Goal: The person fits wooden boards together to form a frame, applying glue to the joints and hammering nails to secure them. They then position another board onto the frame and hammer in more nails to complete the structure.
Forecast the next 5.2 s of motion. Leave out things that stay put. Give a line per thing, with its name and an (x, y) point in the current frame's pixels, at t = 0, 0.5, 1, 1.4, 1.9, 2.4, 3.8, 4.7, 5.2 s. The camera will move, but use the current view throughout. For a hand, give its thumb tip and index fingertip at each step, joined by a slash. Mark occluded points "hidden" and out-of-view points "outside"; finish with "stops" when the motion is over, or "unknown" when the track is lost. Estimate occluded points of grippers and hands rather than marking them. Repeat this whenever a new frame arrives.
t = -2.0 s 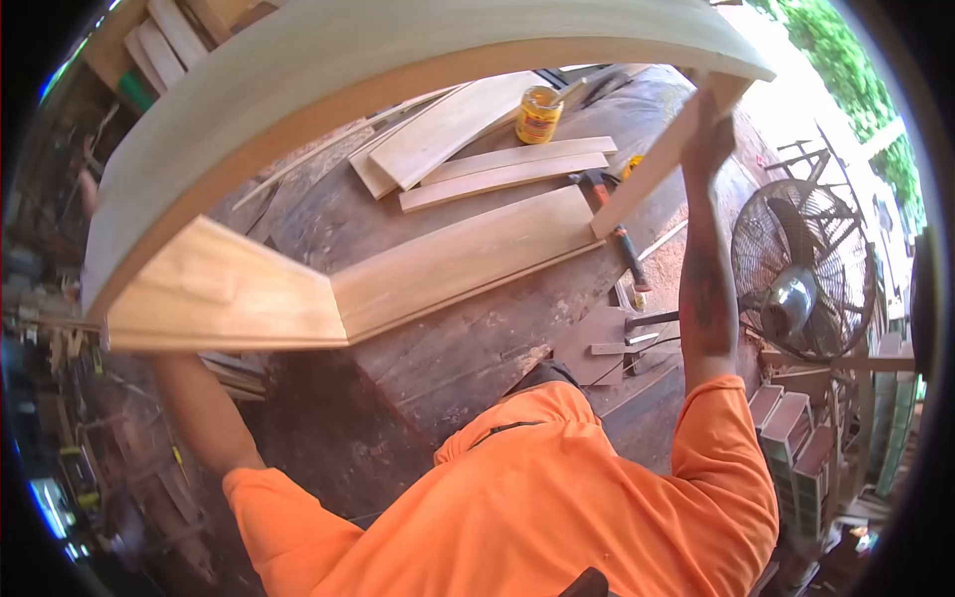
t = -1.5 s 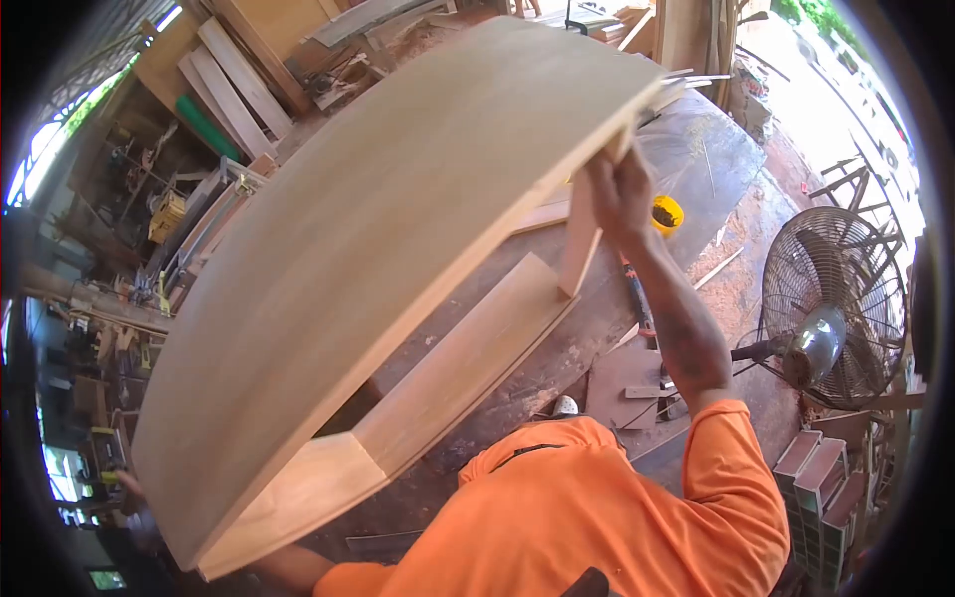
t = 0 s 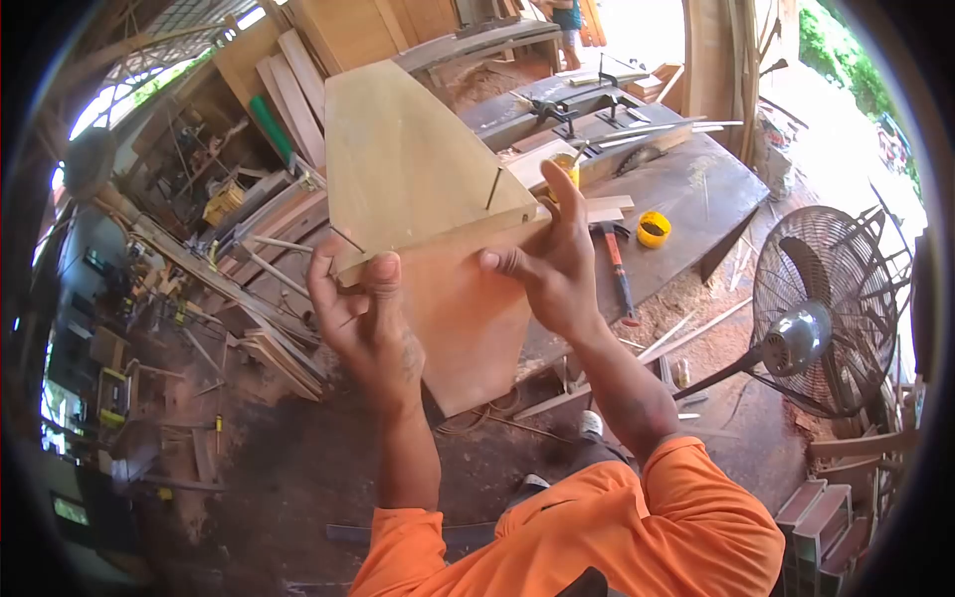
wooden drawer frame: (433, 224) (464, 179) (476, 173) (469, 174) (482, 179) (470, 178) (456, 168) (450, 179) (452, 177)
left hand: (383, 257)/(342, 236) (431, 201)/(386, 189) (421, 211)/(378, 192) (413, 212)/(373, 195) (412, 206)/(372, 189) (416, 213)/(378, 192) (406, 167)/(372, 162) (422, 226)/(373, 214) (420, 227)/(381, 211)
right hand: (484, 258)/(537, 173) (501, 165)/(498, 133) (524, 144)/(507, 129) (514, 148)/(501, 137) (529, 126)/(502, 103) (525, 140)/(501, 132) (491, 185)/(468, 171) (507, 145)/(498, 115) (505, 148)/(502, 115)

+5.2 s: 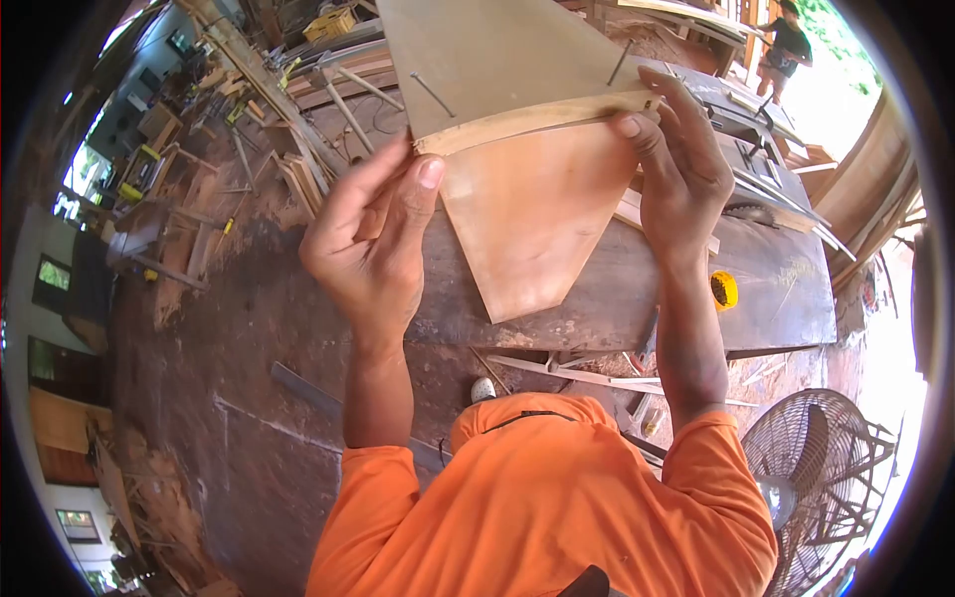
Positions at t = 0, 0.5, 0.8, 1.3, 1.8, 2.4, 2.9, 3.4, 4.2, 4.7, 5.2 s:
wooden drawer frame: (522, 119) (508, 109) (520, 105) (526, 121) (518, 117) (535, 124) (506, 156) (469, 143) (518, 172) (490, 160) (485, 152)
claw hammer with orange and black handle: (683, 275) (683, 275) (670, 287) (671, 294) (673, 281) (673, 281) (673, 281) (673, 279) (529, 352) stops
left hand: (435, 167)/(396, 122) (433, 74)/(449, 54) (416, 78)/(441, 69) (404, 81)/(420, 72) (381, 85)/(414, 71) (502, 162)/(477, 130) (516, 252)/(500, 221) (543, 195)/(575, 239) (599, 209)/(566, 259) (586, 200)/(557, 244) (587, 202)/(558, 245)
right hand: (621, 121)/(641, 79) (665, 275)/(689, 259) (648, 304)/(668, 301) (651, 302)/(670, 301) (640, 257)/(669, 239) (644, 149)/(603, 185) (651, 150)/(598, 172) (657, 283)/(675, 285) (516, 340)/(522, 341) (517, 347)/(519, 348) (518, 338)/(520, 341)

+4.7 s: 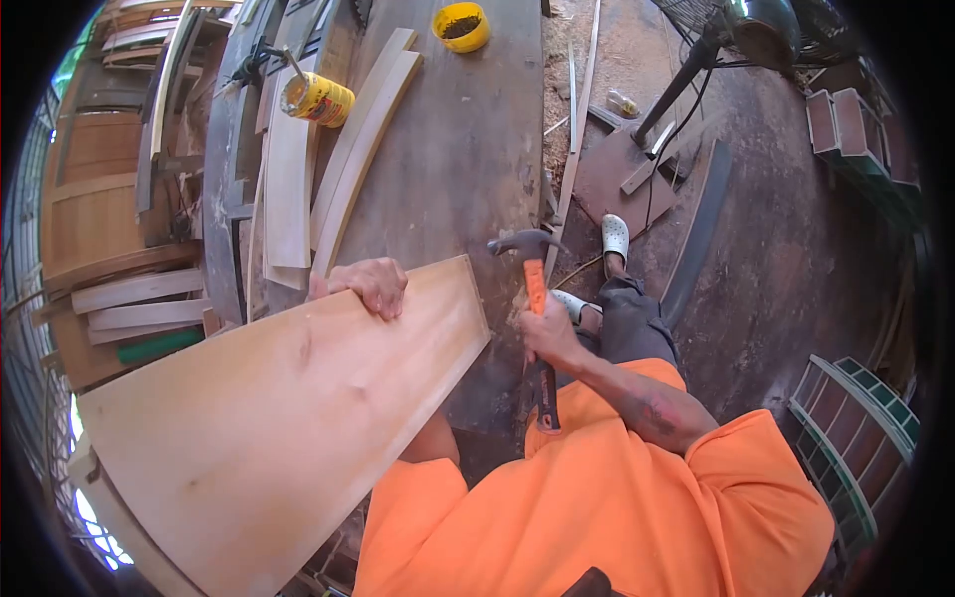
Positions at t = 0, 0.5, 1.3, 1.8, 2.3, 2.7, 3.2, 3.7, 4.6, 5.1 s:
wooden drawer frame: (269, 433) (262, 431) (176, 507) (171, 524) (157, 535) (149, 515) (174, 455) (202, 465) (151, 528) (152, 525)
claw hammer with orange and black handle: (537, 306) (528, 304) (476, 155) stops
left hand: (308, 273)/(373, 313) (309, 274)/(373, 316) outside outside outside outside outside outside outside/(230, 590) outside/(226, 586)
right hand: (524, 315)/(527, 310) (513, 314)/(518, 309) (146, 318)/(143, 308) (132, 398)/(107, 387) (95, 409)/(69, 412) (110, 419)/(84, 436) (48, 306)/(84, 334) (106, 427)/(121, 426) (123, 421)/(76, 424) (115, 427)/(76, 430)

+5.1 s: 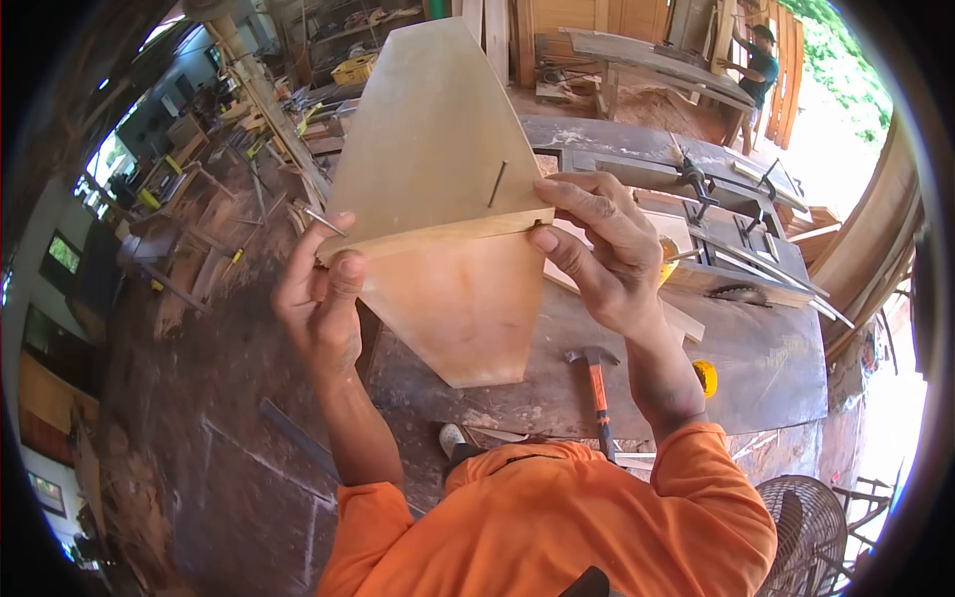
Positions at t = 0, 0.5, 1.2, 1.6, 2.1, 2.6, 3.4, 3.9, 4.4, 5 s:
wooden drawer frame: (440, 209) (457, 201) (457, 200) (449, 206) (448, 205) (441, 193) (437, 215) (441, 208) (442, 197) (443, 199)
claw hammer with orange and black handle: (600, 397) (600, 397) (600, 397) (600, 397) (605, 395) (802, 114) (721, 134) (731, 123) (853, 215) (712, 157)
left hand: (347, 258)/(335, 218) (354, 270)/(327, 221) (367, 270)/(332, 222) (361, 273)/(330, 225) (349, 276)/(328, 226) stops
right hand: (537, 239)/(541, 188) (541, 262)/(544, 194) (538, 259)/(540, 196) (589, 285)/(601, 242) (587, 387)/(599, 374) (813, 171)/(812, 100) (740, 216)/(688, 96) (762, 212)/(719, 81) (760, 204)/(733, 114) (732, 221)/(709, 116)

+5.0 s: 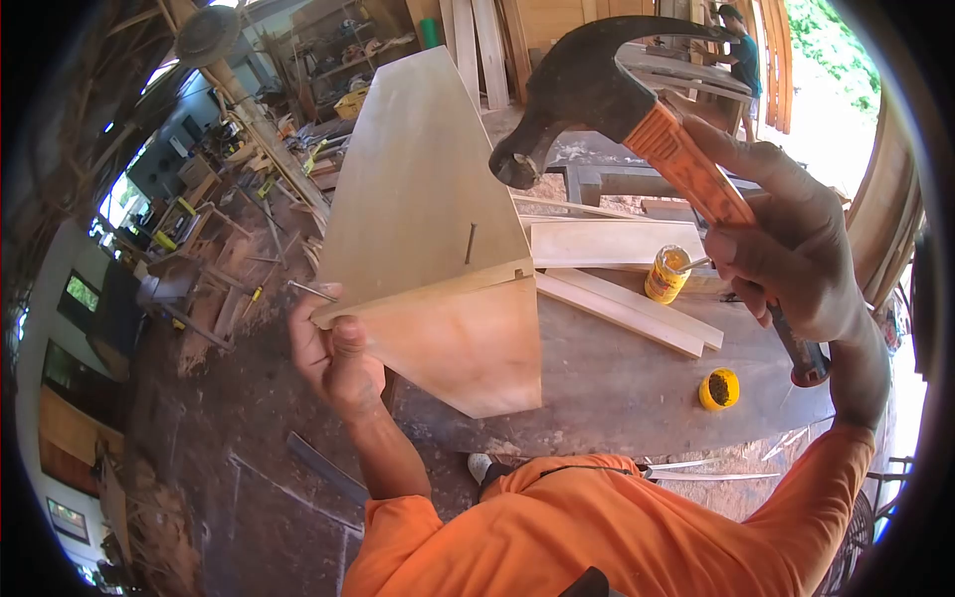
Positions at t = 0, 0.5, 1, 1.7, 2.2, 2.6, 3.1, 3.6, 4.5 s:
claw hammer with orange and black handle: (694, 179) (672, 190) (665, 183) (662, 151) (703, 184) (707, 173) (670, 164) (839, 197) (842, 193)
right hand: (725, 241)/(692, 129) (693, 232)/(657, 131) (713, 245)/(670, 127) (716, 231)/(672, 142) (733, 244)/(694, 140) (731, 237)/(705, 130) (723, 239)/(675, 120) (732, 193)/(690, 95) (773, 103)/(729, 34)

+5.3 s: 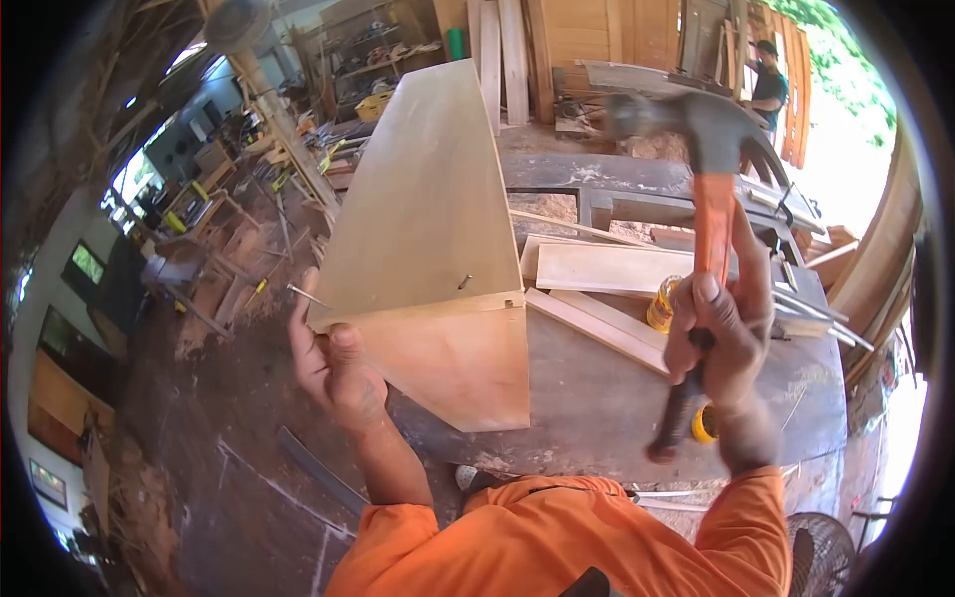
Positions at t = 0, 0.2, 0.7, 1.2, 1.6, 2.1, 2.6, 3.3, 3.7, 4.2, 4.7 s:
wooden drawer frame: (433, 254) (423, 250) (427, 253) (419, 257) (413, 259) (419, 262) (423, 274) (418, 270) (424, 245) (417, 263) (396, 293)
claw hammer with orange and black handle: (713, 246) (601, 298) (614, 298) (647, 257) (819, 152) (778, 119) (593, 183) (601, 231) (786, 229) (772, 358) (717, 253)
left hand: (341, 332)/(311, 278) (339, 334)/(310, 282) (339, 335)/(306, 284) (332, 335)/(299, 288) (335, 339)/(302, 292) (334, 335)/(305, 289) (333, 327)/(301, 278) (342, 340)/(309, 289) (320, 350)/(340, 277) (325, 363)/(346, 308) (326, 321)/(344, 309)
right hand: (709, 276)/(720, 204) (617, 337)/(624, 253) (618, 339)/(628, 252) (643, 300)/(655, 217) (807, 213)/(799, 151) (742, 226)/(727, 140) (677, 291)/(609, 196) (665, 291)/(602, 197) (784, 274)/(796, 200) (746, 388)/(764, 342) (706, 320)/(726, 206)

